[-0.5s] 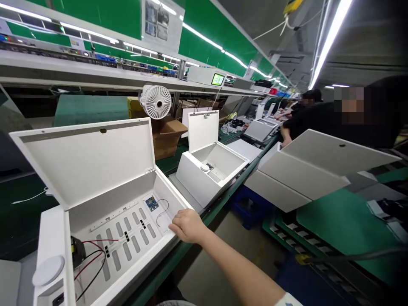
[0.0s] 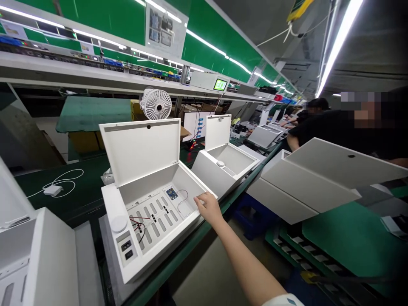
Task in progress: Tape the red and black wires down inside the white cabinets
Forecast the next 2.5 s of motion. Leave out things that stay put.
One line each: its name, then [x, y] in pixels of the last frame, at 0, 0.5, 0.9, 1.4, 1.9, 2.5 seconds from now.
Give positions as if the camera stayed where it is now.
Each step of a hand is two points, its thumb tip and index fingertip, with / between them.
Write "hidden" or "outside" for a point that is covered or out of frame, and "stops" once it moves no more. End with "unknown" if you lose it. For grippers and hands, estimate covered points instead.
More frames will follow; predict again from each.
white metal cabinet with hinged lid: [153, 197] [150, 194] [151, 191] [140, 194] stops
white metal cabinet with latched lid: [29, 255] outside outside outside outside outside
right hand: [196, 199]/[195, 204] [121, 264]/[115, 258] [111, 258]/[113, 250] outside outside outside

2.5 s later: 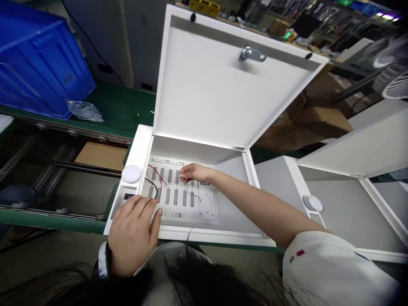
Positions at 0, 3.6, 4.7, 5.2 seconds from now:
tape roll with yellow core: [103, 260] hidden hidden [170, 279]
thin red and black wire: [188, 189] [203, 193] [223, 191] [223, 191]
right hand: [179, 178]/[180, 176] [208, 179]/[209, 175] [243, 143]/[239, 143] outside

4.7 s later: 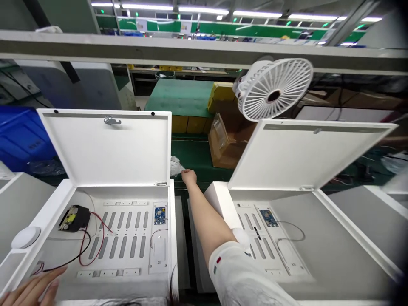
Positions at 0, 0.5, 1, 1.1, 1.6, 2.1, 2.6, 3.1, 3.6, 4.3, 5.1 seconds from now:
tape roll with yellow core: hidden outside outside [34, 291] [45, 273] [12, 297] [4, 305] outside [28, 288] [39, 282] [28, 253]
right hand: [184, 172]/[183, 172] [147, 154]/[145, 144] [39, 304]/[19, 299] [43, 303]/[22, 300] [71, 291]/[44, 294] outside outside outside [48, 284]/[40, 290] [56, 273]/[43, 271] [26, 253]/[34, 259]

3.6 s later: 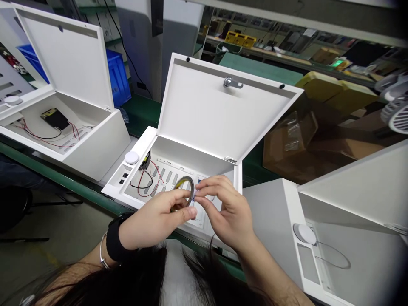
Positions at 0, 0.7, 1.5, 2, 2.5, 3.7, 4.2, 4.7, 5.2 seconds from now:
tape roll with yellow core: [184, 192] [179, 192] [161, 171] [132, 165] [135, 163] [137, 163] [137, 163] [136, 164] [144, 168]
left hand: [195, 202]/[194, 208] [187, 188]/[189, 190] [160, 166]/[162, 166] [127, 169]/[125, 161] [127, 169]/[125, 161] [129, 169]/[127, 161] [130, 170]/[128, 161] [130, 169]/[127, 160] [148, 175]/[148, 161]
right hand: [201, 195]/[197, 196] [212, 191]/[210, 185] [175, 169]/[173, 176] [168, 167]/[168, 165] [160, 176]/[158, 175] [158, 177]/[157, 176] [158, 175]/[161, 170] [156, 183]/[158, 176] [167, 152]/[168, 151]

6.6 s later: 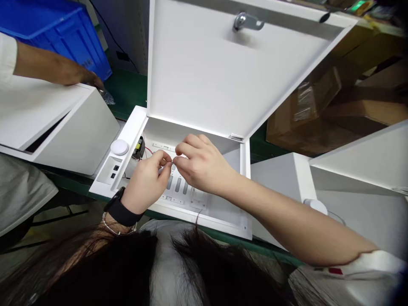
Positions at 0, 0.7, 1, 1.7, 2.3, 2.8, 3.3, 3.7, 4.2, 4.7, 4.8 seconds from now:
tape roll with yellow core: [163, 167] [157, 144] [144, 156] [146, 158] [146, 157] [147, 156] [149, 156] [164, 173] [169, 182] stops
left hand: [170, 163]/[171, 165] [155, 129]/[152, 131] [141, 152]/[135, 146] [144, 158]/[138, 154] [144, 157]/[138, 153] [144, 155]/[138, 152] [153, 162]/[150, 148] [165, 178]/[172, 160] [175, 186]/[181, 170] [178, 183]/[180, 185] [178, 182]/[180, 183]
right hand: [178, 160]/[179, 166] [176, 127]/[175, 135] [178, 156]/[176, 158] [168, 172]/[168, 170] [170, 172]/[169, 170] [171, 167]/[175, 165] unknown

